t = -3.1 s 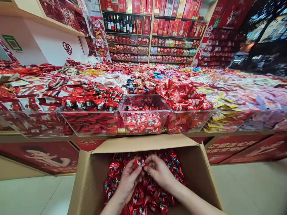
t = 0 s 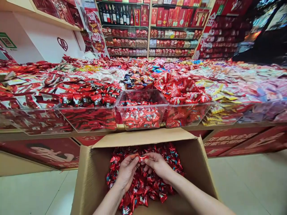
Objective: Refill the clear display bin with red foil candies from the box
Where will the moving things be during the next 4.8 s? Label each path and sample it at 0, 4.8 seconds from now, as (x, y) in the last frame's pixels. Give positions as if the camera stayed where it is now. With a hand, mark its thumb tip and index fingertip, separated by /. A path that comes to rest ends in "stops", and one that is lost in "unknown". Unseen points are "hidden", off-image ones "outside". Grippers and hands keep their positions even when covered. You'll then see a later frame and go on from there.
right hand: (143, 159)/(142, 157) (146, 168)/(141, 163)

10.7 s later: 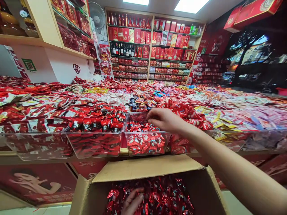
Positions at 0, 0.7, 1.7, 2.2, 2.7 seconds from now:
handful of red foil candies: (136, 199) (139, 204) (135, 200) hidden hidden
red foil candy: hidden (153, 200) (137, 119) (130, 118) hidden
right hand: (152, 124)/(148, 124) (153, 200)/(153, 194) (138, 117)/(138, 118) (132, 118)/(134, 118) (151, 213)/(149, 200)

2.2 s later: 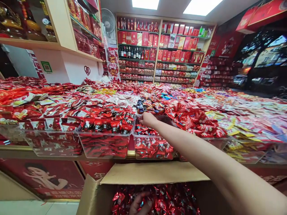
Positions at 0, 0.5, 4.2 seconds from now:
right hand: (140, 119)/(142, 120) outside/(157, 206) (158, 210)/(153, 196)

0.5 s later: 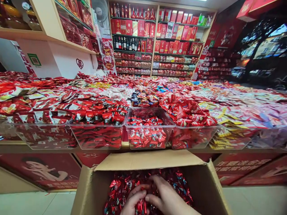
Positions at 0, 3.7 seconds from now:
right hand: (150, 202)/(149, 191) (150, 194)/(145, 182)

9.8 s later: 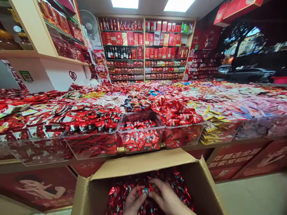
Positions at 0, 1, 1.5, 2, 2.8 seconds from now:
red foil candy: (145, 191) (140, 166) (126, 126) hidden hidden
left hand: (146, 193)/(145, 188) (143, 198)/(143, 189) unknown
right hand: (151, 192)/(147, 182) (148, 170)/(141, 160) (129, 128)/(132, 129) (127, 120)/(126, 121) (152, 184)/(153, 187)

